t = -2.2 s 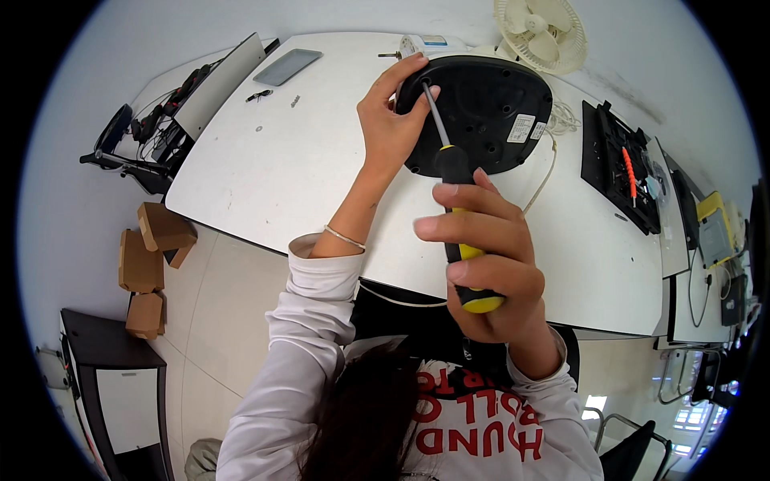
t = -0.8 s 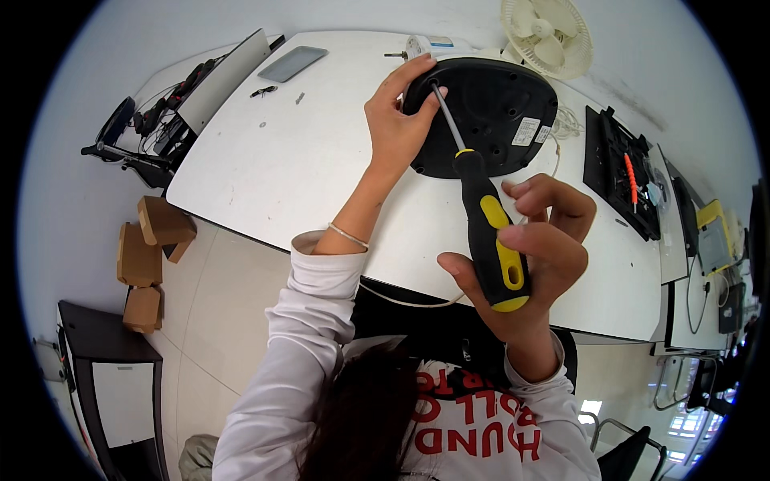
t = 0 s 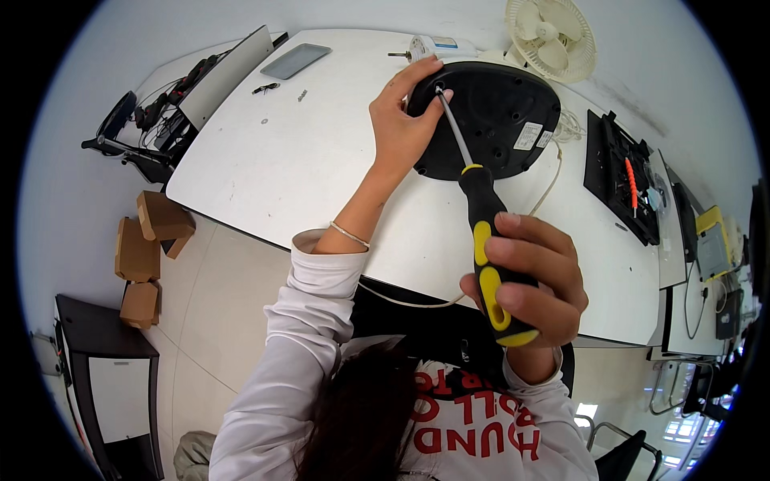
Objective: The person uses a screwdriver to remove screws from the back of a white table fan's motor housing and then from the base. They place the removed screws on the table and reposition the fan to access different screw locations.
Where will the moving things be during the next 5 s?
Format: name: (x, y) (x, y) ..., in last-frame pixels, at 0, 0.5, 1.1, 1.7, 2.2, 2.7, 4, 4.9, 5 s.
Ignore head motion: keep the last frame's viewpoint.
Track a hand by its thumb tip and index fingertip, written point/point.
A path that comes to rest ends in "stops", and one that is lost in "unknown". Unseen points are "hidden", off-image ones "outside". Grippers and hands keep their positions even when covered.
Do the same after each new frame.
black and yellow screwdriver: (484, 214) (582, 217) (526, 206) (541, 200) (521, 190) (624, 204) (575, 172) (567, 146) (569, 145)
white table fan with black-bottomed base: (484, 120) (476, 122) (476, 122) (476, 122) (476, 122) (476, 122) (479, 123) (472, 103) (472, 103)
small metal screw: (438, 90) (450, 84) (410, 80) (290, 97) (325, 116) hidden (324, 115) stops
left hand: (450, 92)/(439, 64) (417, 89)/(422, 64) (392, 71)/(407, 70) (294, 96)/(292, 100) (323, 118)/(317, 118) (293, 79)/(291, 79) (438, 113)/(440, 73) (424, 84)/(395, 47) (423, 84)/(396, 47)
right hand: (457, 287)/(489, 285) (573, 333)/(650, 317) (514, 323)/(604, 331) (552, 319)/(627, 291) (528, 294)/(612, 265) (634, 310)/(676, 295) (579, 240)/(625, 232) (533, 195)/(589, 188) (536, 192)/(593, 185)

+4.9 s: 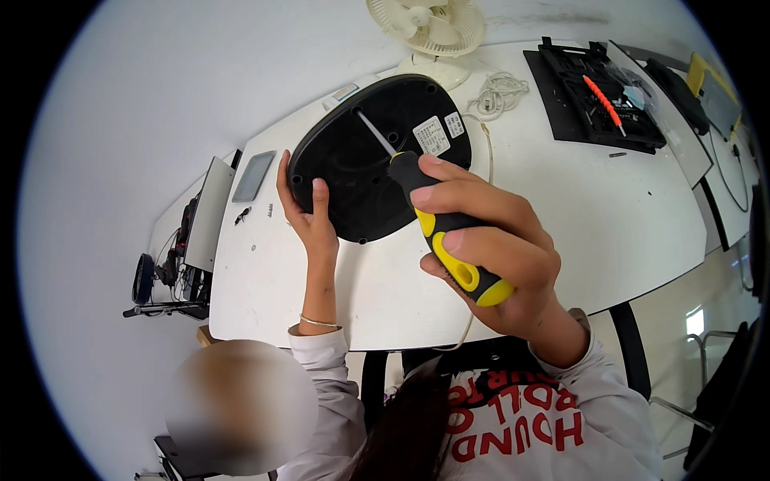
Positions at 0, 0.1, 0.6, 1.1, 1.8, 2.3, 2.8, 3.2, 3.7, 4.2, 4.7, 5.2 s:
black and yellow screwdriver: (421, 190) (421, 189) (418, 187) (433, 191) (420, 197) (440, 182) (446, 174) (441, 179) (436, 191) (438, 184) (438, 180) (431, 179)
left hand: (321, 176)/(287, 153) (321, 176)/(288, 152) (318, 176)/(286, 152) (329, 177)/(295, 152) stops
right hand: (423, 258)/(454, 236) (424, 254)/(457, 231) (422, 248)/(452, 231) (423, 258)/(466, 212) (415, 270)/(443, 235) (449, 242)/(475, 211) (454, 253)/(483, 204) (455, 252)/(488, 197) (434, 264)/(486, 196) (455, 260)/(491, 215) (447, 247)/(492, 215) (436, 250)/(490, 212)

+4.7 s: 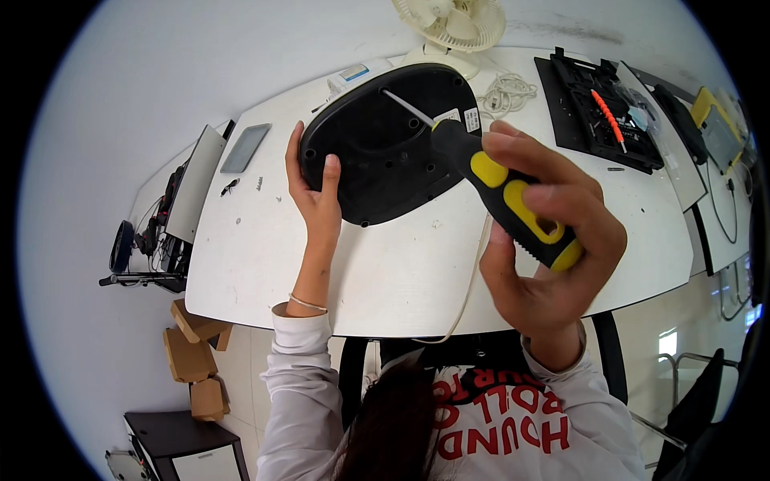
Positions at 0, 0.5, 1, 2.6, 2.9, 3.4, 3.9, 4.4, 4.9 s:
black and yellow screwdriver: (467, 159) (461, 157) (462, 165) (447, 177) (458, 168) (457, 173) (445, 180) (448, 180) (456, 179)
right hand: (461, 231)/(526, 198) (451, 232)/(524, 195) (458, 246)/(505, 227) (446, 249)/(488, 249) (453, 245)/(509, 233) (424, 274)/(500, 240) (433, 270)/(477, 259) (440, 266)/(473, 250) (444, 258)/(547, 201)

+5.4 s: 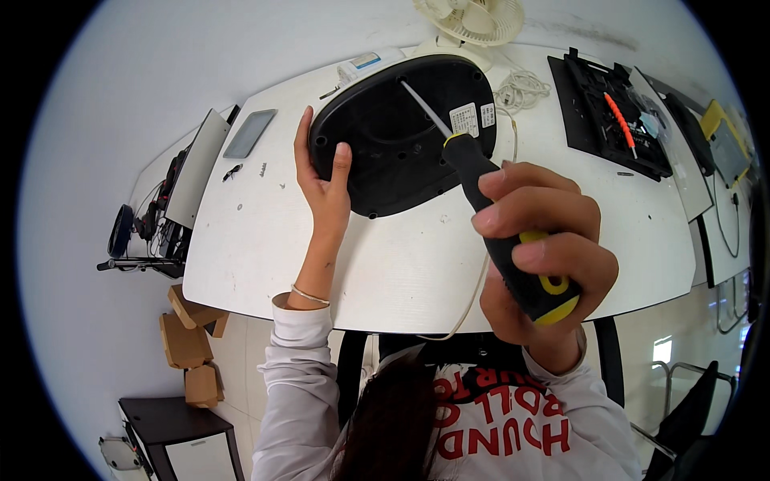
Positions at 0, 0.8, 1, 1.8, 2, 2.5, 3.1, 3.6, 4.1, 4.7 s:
black and yellow screwdriver: (476, 176) (465, 192) (470, 194) (537, 180) (502, 182) (518, 160) (514, 156) (514, 157) (516, 157) (626, 195)
small metal screw: hidden (403, 79) (403, 80) (331, 96) (291, 129) (248, 147) (288, 181) (289, 180) (285, 181) hidden
left hand: (349, 141)/(308, 108) (350, 140)/(310, 107) (350, 139)/(310, 106) (325, 152)/(298, 121) (297, 147)/(308, 128) (249, 154)/(252, 151) (287, 185)/(284, 186) (289, 184)/(286, 184) (268, 177)/(264, 171) (330, 132)/(333, 108)
right hand: (458, 273)/(508, 248) (451, 275)/(500, 269) (457, 274)/(504, 278) (590, 292)/(662, 241) (566, 272)/(626, 212) (591, 240)/(626, 185) (584, 212)/(618, 167) (584, 209)/(614, 160) (589, 206)/(617, 159) (669, 277)/(696, 256)

